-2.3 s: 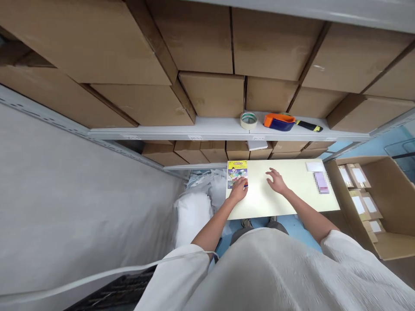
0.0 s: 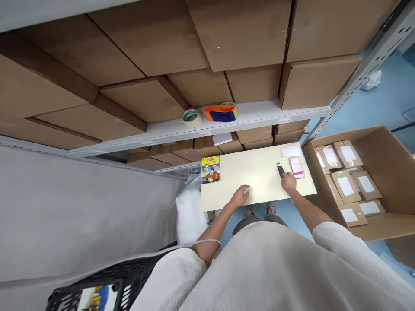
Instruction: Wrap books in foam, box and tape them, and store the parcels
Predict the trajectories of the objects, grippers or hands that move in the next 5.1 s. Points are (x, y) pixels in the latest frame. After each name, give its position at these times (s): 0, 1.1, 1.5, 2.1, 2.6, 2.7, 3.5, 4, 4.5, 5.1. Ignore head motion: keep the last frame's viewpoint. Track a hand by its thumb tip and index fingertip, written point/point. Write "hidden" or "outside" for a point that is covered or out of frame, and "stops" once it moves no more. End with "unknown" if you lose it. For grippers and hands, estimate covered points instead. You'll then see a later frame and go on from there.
orange and blue tape dispenser: (220, 113) (218, 114) (243, 142) (269, 168) (267, 166) (266, 164) (266, 169) stops
left hand: (248, 192)/(251, 187) (227, 189)/(230, 183) (235, 187)/(239, 182) (240, 193)/(243, 188) (238, 190)/(241, 184) (236, 190)/(238, 184) (193, 225)/(193, 217) (177, 224)/(178, 217) (183, 208)/(182, 203) (193, 202)/(191, 199)
right hand: (284, 179)/(282, 176) (226, 120)/(226, 115) (246, 154)/(248, 150) (268, 176)/(267, 174) (264, 170)/(265, 169) (259, 168)/(259, 167) (197, 201)/(198, 202) (180, 205)/(181, 205) (183, 194)/(183, 193) (191, 189)/(192, 187)

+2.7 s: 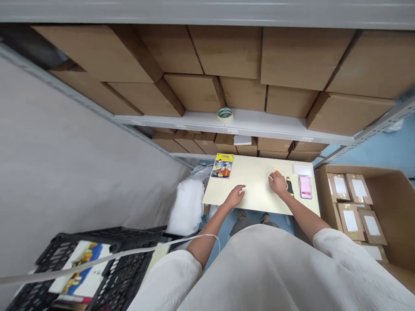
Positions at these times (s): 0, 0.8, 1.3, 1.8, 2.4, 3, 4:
thin white foam sheet: hidden hidden hidden hidden (206, 181) (206, 181) (169, 184)
left hand: (243, 192)/(247, 187) (195, 214)/(196, 205) (180, 208)/(181, 202) (186, 195)/(186, 190) (195, 193)/(194, 189) (196, 194)/(195, 190) (169, 189)/(168, 181)
right hand: (270, 177)/(269, 177) (205, 192)/(205, 193) (187, 191)/(187, 192) (190, 182)/(190, 182) (196, 181)/(197, 179) (192, 176)/(193, 174) (165, 165)/(167, 164)

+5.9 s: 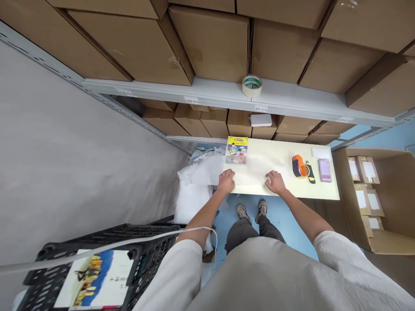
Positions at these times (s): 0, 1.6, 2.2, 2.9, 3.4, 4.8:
yellow and purple book: (237, 150) (236, 150) (236, 149) (257, 149) (255, 171) (255, 169)
thin white foam sheet: (246, 170) (237, 172) (238, 172) (245, 171) (253, 169) (253, 168)
left hand: (231, 181)/(235, 173) (237, 178)/(239, 164) (235, 177)/(238, 164) (236, 176)/(237, 164) (253, 182)/(251, 169) (248, 178)/(254, 169)
right hand: (268, 180)/(266, 176) (242, 152)/(243, 151) (242, 151)/(243, 150) (264, 151)/(263, 150) (264, 174)/(263, 171) (255, 179)/(251, 177)

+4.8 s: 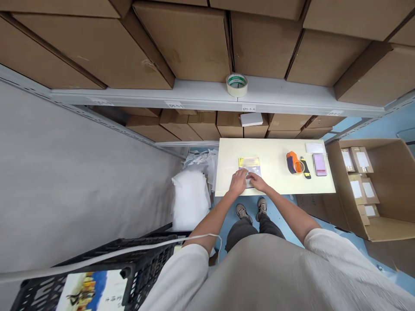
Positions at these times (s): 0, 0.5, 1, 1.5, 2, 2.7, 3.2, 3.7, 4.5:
yellow and purple book: (250, 170) (250, 173) (267, 169) (262, 168) (253, 169) (266, 167) (255, 170) (258, 168) (260, 165)
thin white foam sheet: (248, 169) (248, 171) (262, 168) (258, 168) (250, 169) (261, 168) (252, 171) (254, 169) (261, 165)
left hand: (243, 180)/(249, 170) (244, 186)/(247, 173) (263, 178)/(265, 170) (262, 167)/(260, 169) (246, 171)/(244, 167) (263, 178)/(260, 170) (247, 172)/(247, 171) (254, 178)/(251, 168) (278, 177)/(280, 172)
right hand: (251, 181)/(246, 178) (258, 174)/(258, 171) (273, 171)/(275, 169) (266, 164)/(264, 168) (262, 175)/(263, 172) (272, 170)/(275, 168) (261, 172)/(261, 172) (263, 176)/(265, 172) (304, 174)/(305, 171)

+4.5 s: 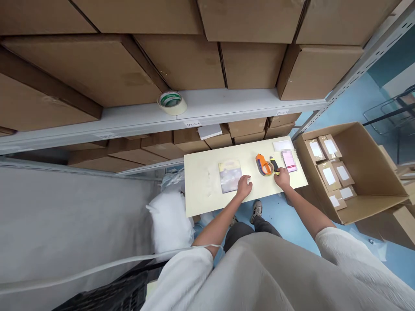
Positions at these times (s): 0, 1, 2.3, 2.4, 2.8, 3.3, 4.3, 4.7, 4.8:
black and yellow utility knife: (275, 167) (254, 163) (205, 184) (206, 189) (208, 204) (211, 195) (256, 130) (253, 101) (253, 100)
thin white foam sheet: (228, 176) (227, 178) (216, 183) (216, 183) (217, 183) (219, 184) (225, 178) stops
left hand: (249, 184)/(252, 178) (238, 184)/(241, 178) (197, 202)/(200, 195) (197, 202)/(200, 195) (197, 204)/(200, 196) (201, 201)/(204, 193) (229, 190)/(232, 185) stops
right hand: (276, 175)/(277, 171) (257, 169)/(255, 164) (210, 186)/(212, 184) (210, 191)/(213, 188) (212, 206)/(214, 205) (213, 194)/(219, 198) (259, 137)/(259, 129) (259, 104)/(256, 99) (259, 105)/(256, 99)

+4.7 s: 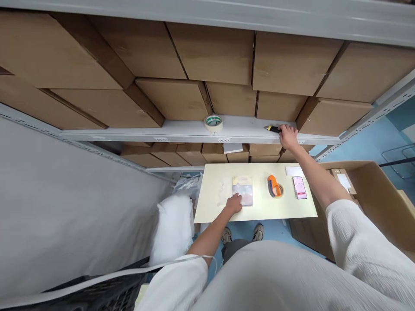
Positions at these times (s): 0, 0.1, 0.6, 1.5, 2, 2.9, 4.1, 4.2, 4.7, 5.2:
yellow and purple book: (243, 190) (242, 190) (243, 191) (230, 189) (222, 192) (216, 183) (214, 178) stops
thin white foam sheet: (239, 190) (239, 190) (240, 191) (226, 189) (220, 192) (215, 183) (214, 178) stops
left hand: (240, 206)/(242, 199) (240, 206)/(242, 199) (239, 208)/(243, 198) (220, 192)/(222, 190) (215, 197)/(213, 194) (211, 194)/(209, 187) (211, 196)/(214, 187) (212, 196)/(216, 188) (221, 200)/(225, 192) (219, 217)/(219, 207)
right hand: (280, 133)/(277, 129) (280, 133)/(277, 129) (255, 188)/(251, 184) (236, 190)/(235, 192) unknown

